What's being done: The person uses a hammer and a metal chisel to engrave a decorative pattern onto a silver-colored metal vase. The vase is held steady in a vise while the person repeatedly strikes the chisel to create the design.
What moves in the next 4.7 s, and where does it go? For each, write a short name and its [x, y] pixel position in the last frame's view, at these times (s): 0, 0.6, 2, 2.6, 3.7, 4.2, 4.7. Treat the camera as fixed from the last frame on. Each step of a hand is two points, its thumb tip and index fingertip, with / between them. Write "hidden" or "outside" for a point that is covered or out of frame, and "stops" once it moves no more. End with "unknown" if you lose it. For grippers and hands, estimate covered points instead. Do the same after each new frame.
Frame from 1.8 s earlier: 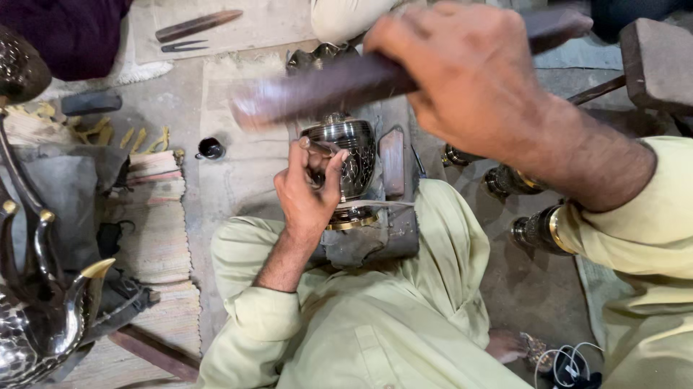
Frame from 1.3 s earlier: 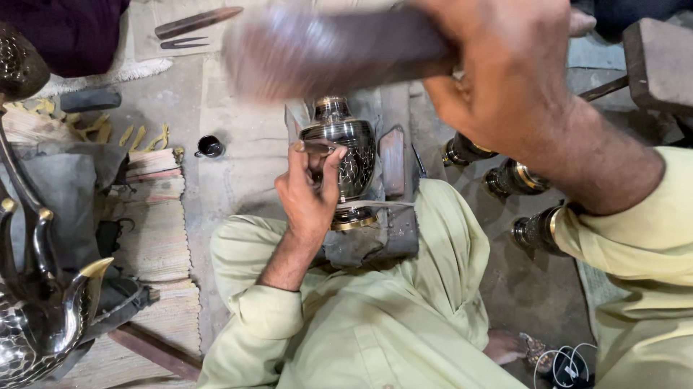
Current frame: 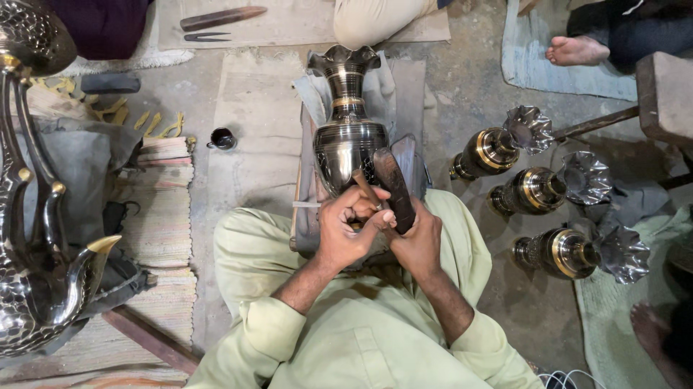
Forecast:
dark wooden mallet stick: [398, 197] [444, 202] [490, 113] [488, 117] [472, 58] [416, 40] [445, 41]
small chisel with brown handle: [370, 193] [308, 121] [370, 124] [373, 123] [325, 117] [312, 128] [303, 131]
left hand: [387, 212]/[383, 196] [330, 151]/[322, 124] [365, 145]/[361, 122] [357, 145]/[368, 124] [343, 128]/[325, 110] [335, 134]/[313, 136] [327, 136]/[309, 125]
right hand: [381, 218]/[396, 207] [430, 206]/[426, 184] [488, 132]/[498, 106] [488, 138]/[494, 107] [452, 70]/[437, 38] [383, 44]/[362, 28] [425, 55]/[402, 40]

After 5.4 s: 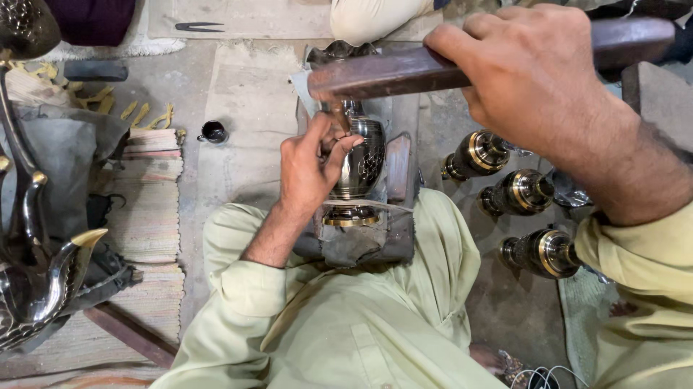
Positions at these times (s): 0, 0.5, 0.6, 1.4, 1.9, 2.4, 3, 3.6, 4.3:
dark wooden mallet stick: [489, 61] [452, 47] [499, 52] [484, 49] [533, 83] [518, 117] [498, 128] [507, 132] [502, 158]
small chisel with brown handle: [341, 121] [332, 121] [338, 120] [342, 115] [376, 109] [401, 123] [360, 111] [397, 128] [399, 126]
left hand: [358, 135]/[338, 127] [355, 133]/[334, 126] [356, 134]/[333, 124] [362, 128]/[340, 122] [379, 130]/[371, 101] [384, 146]/[393, 121] [365, 139]/[356, 111] [379, 149]/[389, 129] [377, 146]/[397, 127]
right hand: [462, 79]/[446, 44] [461, 64]/[437, 40] [470, 63]/[449, 49] [473, 71]/[470, 34] [517, 97]/[512, 62] [507, 142]/[514, 111] [483, 138]/[499, 120] [503, 146]/[513, 116] [502, 176]/[504, 144]

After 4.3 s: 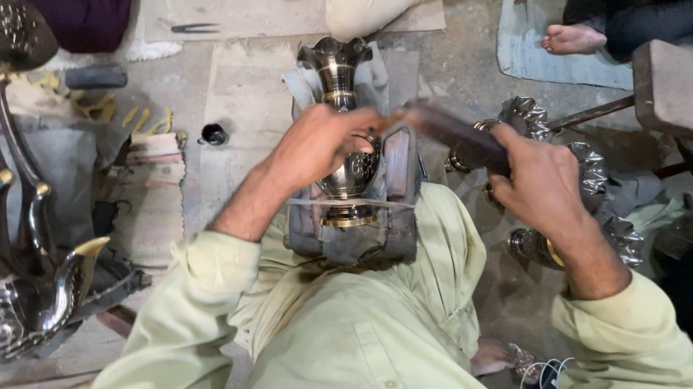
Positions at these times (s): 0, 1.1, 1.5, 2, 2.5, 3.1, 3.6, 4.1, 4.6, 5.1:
dark wooden mallet stick: [493, 151] [445, 49] [417, 62] [433, 62] [404, 61] [431, 138] [425, 230] [406, 213] [409, 207] [426, 162]
small chisel with brown handle: [384, 124] [323, 122] [309, 142] [311, 142] [300, 137] [283, 170] [310, 193] [288, 199] [319, 174] [320, 175]
left hand: [364, 145]/[382, 126] [338, 137]/[320, 127] [331, 147]/[313, 151] [332, 152]/[312, 154] [321, 143]/[303, 135] [308, 179]/[294, 161] [331, 209]/[322, 183] [311, 213]/[296, 190] [334, 186]/[319, 173] [334, 177]/[316, 180]
right hand: [494, 169]/[493, 137] [429, 65]/[409, 42] [379, 82]/[352, 57] [377, 75]/[360, 59] [401, 82]/[371, 48] [419, 165]/[434, 152] [399, 238]/[407, 227] [377, 240]/[390, 223] [389, 222]/[391, 201] [428, 172]/[421, 142]

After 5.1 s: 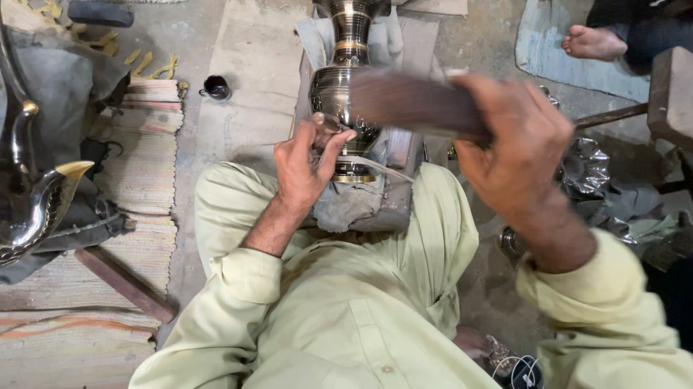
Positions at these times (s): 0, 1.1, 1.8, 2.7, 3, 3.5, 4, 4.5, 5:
dark wooden mallet stick: [455, 113] [466, 71] [471, 64] [489, 74] [487, 105] [493, 121] [504, 98] [479, 55] [415, 15]
small chisel with brown handle: [330, 126] [316, 117] [329, 120] [342, 119] [355, 109] [366, 123] [345, 124] [323, 122] [308, 124]
left hand: [345, 132]/[325, 131] [334, 127]/[316, 127] [341, 129]/[326, 115] [337, 136]/[340, 116] [355, 131]/[351, 113] [344, 130]/[362, 114] [330, 133]/[346, 119] [333, 136]/[323, 127] [328, 130]/[311, 122]
right hand: [452, 128]/[455, 86] [468, 81]/[442, 38] [470, 73]/[438, 46] [484, 95]/[466, 58] [476, 127]/[482, 94] [493, 131]/[492, 98] [490, 123]/[470, 80] [437, 64]/[420, 45] [412, 55]/[396, 20]

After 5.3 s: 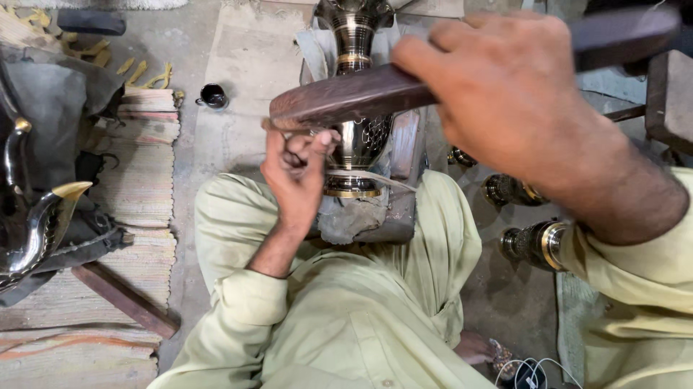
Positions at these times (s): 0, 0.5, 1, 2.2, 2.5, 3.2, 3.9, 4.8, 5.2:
dark wooden mallet stick: [474, 70] [478, 156] [500, 148] [507, 107] [548, 96] [523, 120] [531, 140] [515, 131] [531, 118]
small chisel with brown handle: [298, 129] [395, 125] [398, 142] [348, 150] [352, 127] [369, 142] [395, 142] [394, 133] [378, 121]
left hand: [323, 137]/[304, 120] [385, 151]/[389, 121] [363, 151]/[398, 132] [362, 151]/[357, 144] [351, 137]/[354, 117] [371, 149]/[372, 130] [367, 156]/[388, 139] [364, 141]/[386, 126] [363, 138]/[370, 125]
right hand: [444, 95]/[426, 70] [458, 170]/[476, 148] [506, 157]/[512, 130] [492, 115]/[477, 92] [515, 110]/[531, 82] [507, 124]/[502, 94] [520, 147]/[523, 118] [510, 146]/[518, 118] [518, 127]/[507, 98]

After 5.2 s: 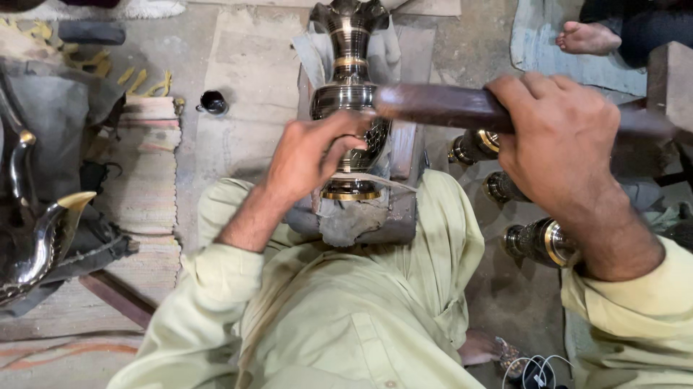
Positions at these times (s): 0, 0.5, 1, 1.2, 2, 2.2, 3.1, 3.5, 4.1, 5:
dark wooden mallet stick: [522, 113] [463, 90] [516, 72] [522, 88] [491, 139] [477, 187] [457, 218] [452, 220] [443, 218] [442, 215]
small chisel with brown handle: [368, 121] [332, 139] [348, 125] [363, 129] [316, 113] [255, 162] hidden hidden [206, 251] [375, 71]
left hand: [353, 139]/[359, 126] [351, 142]/[335, 137] [357, 138]/[346, 125] [365, 143]/[357, 125] [337, 132]/[327, 129] [273, 176]/[265, 169] [248, 296]/[257, 278] [237, 298]/[247, 286] [230, 246]/[221, 241] [370, 114]/[373, 86]
right hand: [509, 123]/[497, 94] [462, 96]/[448, 73] [496, 94]/[480, 59] [500, 105]/[493, 71] [487, 161]/[502, 130] [463, 184]/[458, 177] [436, 207]/[440, 208] [432, 206]/[435, 208] [422, 207]/[427, 208] [420, 207]/[427, 208]

